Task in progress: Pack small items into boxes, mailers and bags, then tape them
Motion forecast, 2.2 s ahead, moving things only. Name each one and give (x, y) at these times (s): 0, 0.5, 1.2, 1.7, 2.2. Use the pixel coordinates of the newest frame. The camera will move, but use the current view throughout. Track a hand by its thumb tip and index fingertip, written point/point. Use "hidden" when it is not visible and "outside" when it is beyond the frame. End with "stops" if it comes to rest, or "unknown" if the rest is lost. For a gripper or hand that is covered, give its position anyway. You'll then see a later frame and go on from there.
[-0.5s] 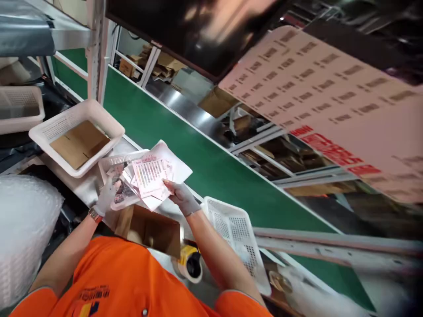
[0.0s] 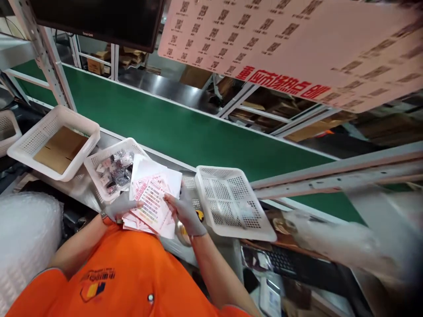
stack of pink and white paper sheets: (153, 197) (147, 203) stops
left hand: (144, 204)/(149, 195) (140, 210)/(143, 198) (139, 208)/(143, 196) (139, 206)/(143, 200) (139, 212)/(143, 200)
right hand: (164, 193)/(166, 181) (167, 198)/(162, 203) (168, 197)/(164, 192) (153, 194)/(147, 189) (161, 187)/(166, 180)

